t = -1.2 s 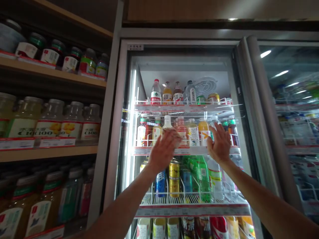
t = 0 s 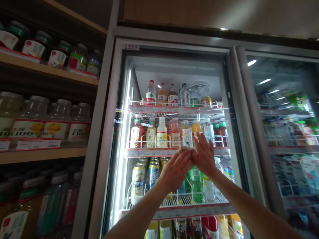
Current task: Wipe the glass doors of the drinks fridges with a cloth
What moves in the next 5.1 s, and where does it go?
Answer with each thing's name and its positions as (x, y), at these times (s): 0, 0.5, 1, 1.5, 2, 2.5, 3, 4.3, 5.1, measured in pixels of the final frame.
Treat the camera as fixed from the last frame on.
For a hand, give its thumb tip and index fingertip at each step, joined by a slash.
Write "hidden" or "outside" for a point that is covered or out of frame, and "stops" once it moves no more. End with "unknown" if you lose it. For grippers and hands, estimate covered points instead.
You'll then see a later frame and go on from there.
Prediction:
patterned beige cloth: (187, 155) (180, 146) (160, 140) (160, 156) (165, 197) (145, 171) (134, 169) (158, 149) (169, 142)
left hand: (185, 164)/(191, 153) (177, 155)/(183, 144) (162, 157)/(168, 146) (162, 173)/(168, 162) (156, 201)/(165, 191) (144, 182)/(149, 170) (137, 185)/(141, 172) (163, 167)/(166, 155) (166, 150)/(164, 139)
right hand: (194, 148)/(194, 135) (195, 149)/(194, 137) (196, 149)/(193, 137) (196, 150)/(194, 137) (195, 150)/(194, 137) (195, 150)/(194, 138) (195, 150)/(194, 138) (195, 150)/(194, 138) (190, 154)/(187, 141)

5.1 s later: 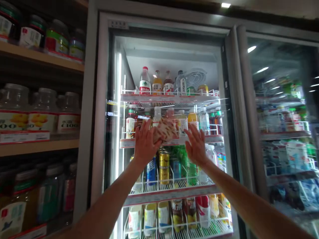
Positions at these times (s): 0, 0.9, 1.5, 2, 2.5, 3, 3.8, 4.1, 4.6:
patterned beige cloth: (164, 131) (198, 126) (180, 134) (202, 140) (207, 150) (211, 152) (201, 162) (187, 166) (182, 170)
left hand: (161, 139)/(159, 129) (148, 142)/(142, 127) (160, 151)/(158, 137) (160, 151)/(157, 136) (161, 151)/(157, 136) (160, 160)/(157, 146) (160, 162)/(156, 148) (159, 162)/(156, 148) (159, 167)/(156, 154)
right hand: (184, 142)/(181, 130) (189, 138)/(191, 125) (179, 148)/(176, 135) (198, 153)/(198, 139) (196, 161)/(196, 149) (199, 165)/(199, 153) (201, 177)/(198, 164) (191, 182)/(187, 169) (187, 184)/(182, 172)

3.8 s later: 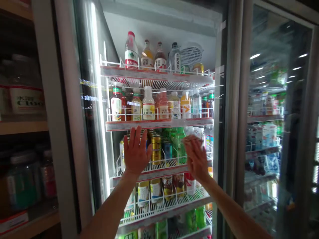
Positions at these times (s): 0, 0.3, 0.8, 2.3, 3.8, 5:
patterned beige cloth: (192, 143) (178, 148) (173, 152) (210, 140) (205, 122) (187, 100)
left hand: (151, 144)/(147, 130) (150, 145)/(146, 130) (150, 150)/(147, 136) (150, 151)/(147, 138) (148, 159)/(146, 145) (136, 117)/(131, 102)
right hand: (190, 156)/(189, 145) (182, 161)/(178, 150) (177, 163)/(173, 153) (201, 151)/(203, 140) (195, 134)/(197, 121) (184, 114)/(183, 100)

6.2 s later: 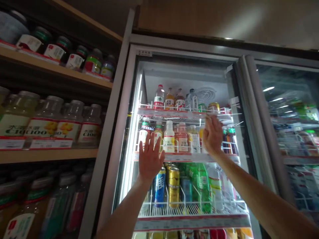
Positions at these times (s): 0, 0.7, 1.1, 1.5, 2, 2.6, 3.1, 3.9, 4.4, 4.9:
patterned beige cloth: (212, 122) (189, 125) (166, 139) (174, 131) (223, 132) (184, 142) (198, 145) (222, 148) (193, 165) (235, 149)
left hand: (163, 150)/(160, 137) (156, 147)/(155, 134) (145, 143)/(140, 130) (145, 143)/(140, 130) (145, 143)/(141, 129) (153, 152)/(147, 138) (155, 156)/(150, 141) (164, 159)/(156, 144) (168, 161)/(159, 146) (167, 162)/(159, 147)
right hand: (203, 131)/(202, 117) (189, 135)/(183, 122) (172, 148)/(161, 138) (180, 145)/(170, 135) (218, 142)/(216, 129) (189, 153)/(181, 141) unknown

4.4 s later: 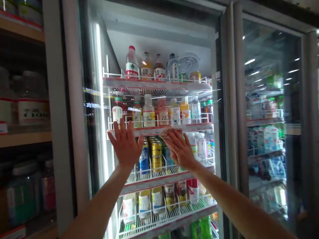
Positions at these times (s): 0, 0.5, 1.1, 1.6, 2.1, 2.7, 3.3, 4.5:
patterned beige cloth: (169, 135) (208, 116) (165, 131) (184, 109) (180, 101) (161, 116) (168, 119) (161, 123)
left hand: (143, 135)/(131, 121) (143, 137)/(132, 122) (143, 137)/(132, 122) (141, 139)/(132, 124) (141, 140)/(133, 125) (168, 126)/(163, 113) (163, 124)/(166, 111) (154, 124)/(161, 115)
right hand: (177, 142)/(173, 131) (197, 129)/(197, 115) (175, 134)/(169, 122) (180, 125)/(175, 113) (176, 117)/(176, 100) (177, 121)/(176, 105) (183, 120)/(183, 107) (184, 120)/(183, 108)

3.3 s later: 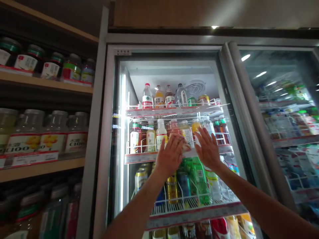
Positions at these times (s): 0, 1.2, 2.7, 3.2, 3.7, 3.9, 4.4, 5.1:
patterned beige cloth: (180, 143) (174, 148) (178, 145) (180, 153) (154, 143) (164, 161) (157, 139) (145, 139)
left hand: (176, 148)/(178, 135) (167, 149)/(173, 139) (176, 159)/(171, 151) (175, 158)/(181, 147) (157, 155)/(162, 145) (156, 163)/(163, 152) (161, 151)/(166, 140) (153, 155)/(158, 142)

